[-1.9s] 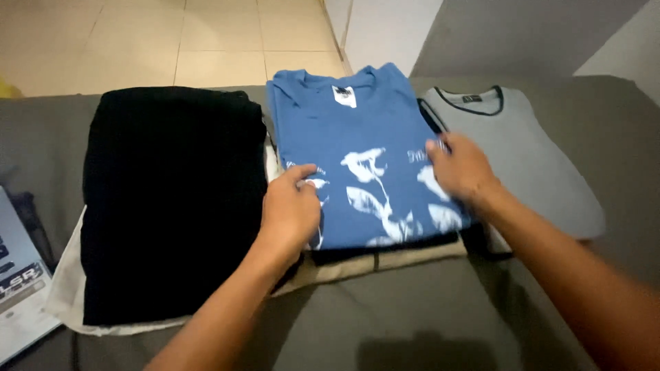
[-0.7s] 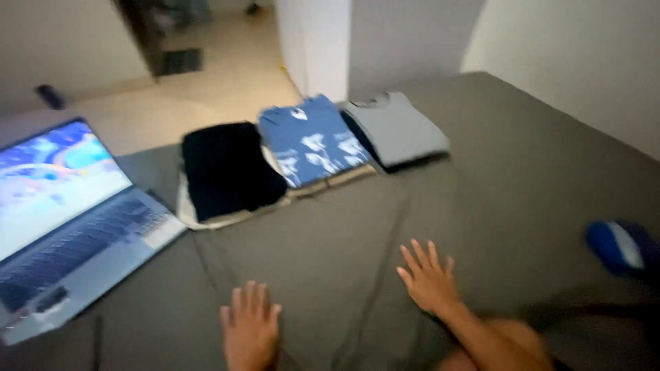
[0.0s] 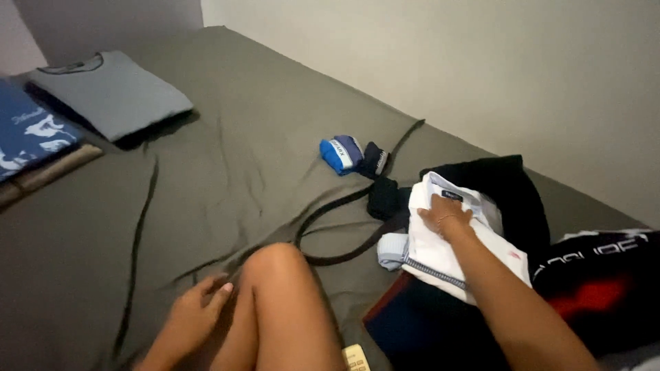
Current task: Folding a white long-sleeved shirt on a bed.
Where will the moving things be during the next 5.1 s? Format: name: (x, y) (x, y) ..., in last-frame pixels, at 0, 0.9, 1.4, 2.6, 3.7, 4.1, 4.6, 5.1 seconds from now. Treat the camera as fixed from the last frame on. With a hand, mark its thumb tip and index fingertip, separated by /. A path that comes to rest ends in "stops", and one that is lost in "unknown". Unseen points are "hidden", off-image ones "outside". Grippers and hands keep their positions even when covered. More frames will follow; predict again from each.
white long-sleeved shirt: (462, 242) outside outside outside outside outside outside outside
left hand: (226, 286)/(217, 279) outside unknown

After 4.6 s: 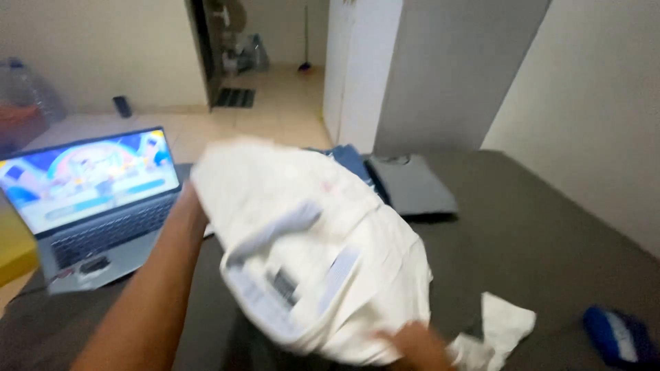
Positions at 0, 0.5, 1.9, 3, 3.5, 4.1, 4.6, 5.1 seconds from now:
white long-sleeved shirt: (325, 247) (308, 295) (332, 299) (328, 300) (333, 308) (343, 299) (334, 310) (321, 306)
left hand: (220, 165)/(240, 169) (179, 263)/(171, 268) outside outside outside (355, 364)/(349, 336) (260, 298)/(235, 281) (260, 295)/(233, 279)
right hand: (388, 332)/(392, 325) outside (472, 285)/(479, 286) (440, 294)/(457, 278) (445, 288)/(459, 273) (416, 289)/(428, 275) (403, 276)/(403, 266) (338, 268)/(338, 250)

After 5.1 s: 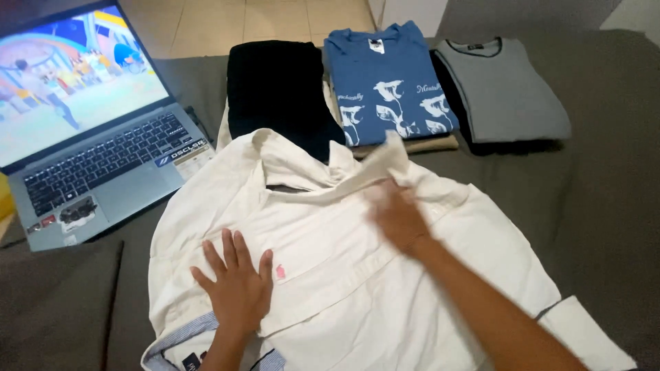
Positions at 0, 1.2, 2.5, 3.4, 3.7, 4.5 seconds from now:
white long-sleeved shirt: (345, 268) (352, 270) (422, 28) (388, 131) (396, 159) (393, 204)
left hand: (267, 257)/(233, 235) (155, 253)/(167, 254) outside (229, 215)/(230, 216) (223, 253)/(223, 257) (260, 277)/(242, 282)
right hand: (368, 217)/(369, 191) (468, 157)/(474, 145) outside (611, 209)/(600, 199) (604, 263)/(590, 247) (588, 329)/(573, 305)

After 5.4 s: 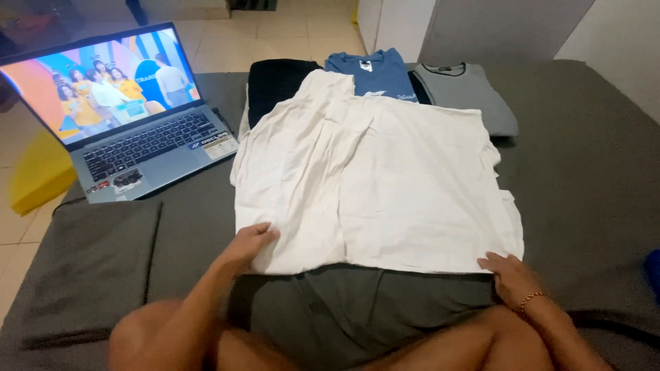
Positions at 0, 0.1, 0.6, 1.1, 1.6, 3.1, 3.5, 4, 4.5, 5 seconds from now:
white long-sleeved shirt: (371, 185) (371, 181) (367, 196) (379, 177) (422, 173) (418, 183) (411, 185) (395, 171) (381, 190) (380, 188)
left hand: (278, 233)/(270, 234) (278, 251)/(275, 253) (284, 275)/(281, 271) (403, 191)/(399, 185) (488, 154)/(495, 156) (509, 172)/(514, 171) (504, 170)/(507, 169) (449, 233)/(436, 209) (333, 228)/(315, 205) (325, 273)/(305, 243)
right hand: (505, 275)/(480, 260) (507, 273)/(486, 263) (518, 295)/(505, 284) (513, 208)/(512, 214) (514, 195)/(510, 206) (522, 196)/(526, 201) (517, 204)/(524, 215) (519, 201)/(528, 199) (500, 227)/(526, 219) (447, 264)/(458, 235)

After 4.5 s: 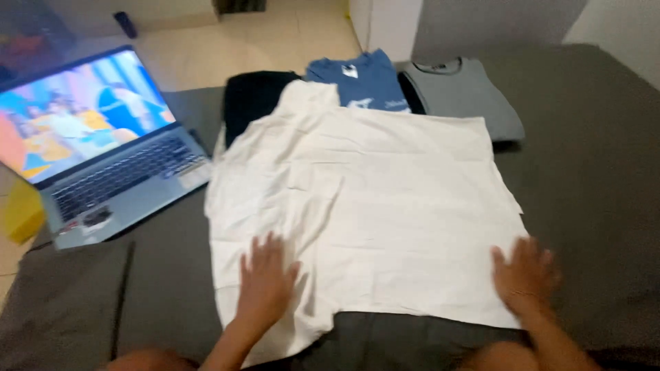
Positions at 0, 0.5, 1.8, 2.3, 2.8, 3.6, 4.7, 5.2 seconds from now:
white long-sleeved shirt: (356, 216) (353, 216) (345, 182) (349, 186) (332, 179) (337, 234) (344, 239) (358, 234)
left hand: (299, 269)/(280, 241) (292, 323)/(273, 284) (287, 130)/(267, 111) (224, 242)/(216, 248) (208, 226)/(209, 228) (206, 297)/(192, 298) (341, 299)/(334, 266) (235, 262)/(214, 250)
right hand: (494, 250)/(524, 238) (435, 299)/(446, 262) (496, 213)/(504, 220) (518, 230)/(527, 242) (509, 240)/(506, 247) (546, 302)/(557, 302) (463, 275)/(475, 271) (441, 279)/(459, 279)

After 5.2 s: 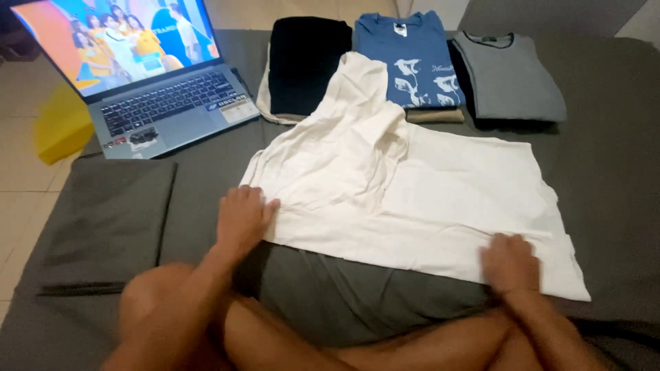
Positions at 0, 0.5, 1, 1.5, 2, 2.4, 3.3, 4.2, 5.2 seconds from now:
white long-sleeved shirt: (402, 196) (406, 192) (411, 199) (402, 191) (378, 193) (364, 184) (366, 185) (381, 195) (407, 189)
left hand: (280, 206)/(259, 192) (254, 225)/(253, 214) (377, 254)/(373, 230) (319, 218)/(292, 193) (362, 232)/(352, 204) (351, 207)/(329, 186) (383, 209)/(380, 183) (358, 260)/(360, 239) (295, 226)/(298, 232)
right hand: (476, 250)/(493, 253) (514, 241)/(547, 237) (385, 246)/(399, 215) (501, 233)/(533, 234) (401, 154)/(402, 161) (464, 72)/(460, 72) (408, 124)/(402, 120) (530, 258)/(530, 246) (571, 236)/(562, 240)

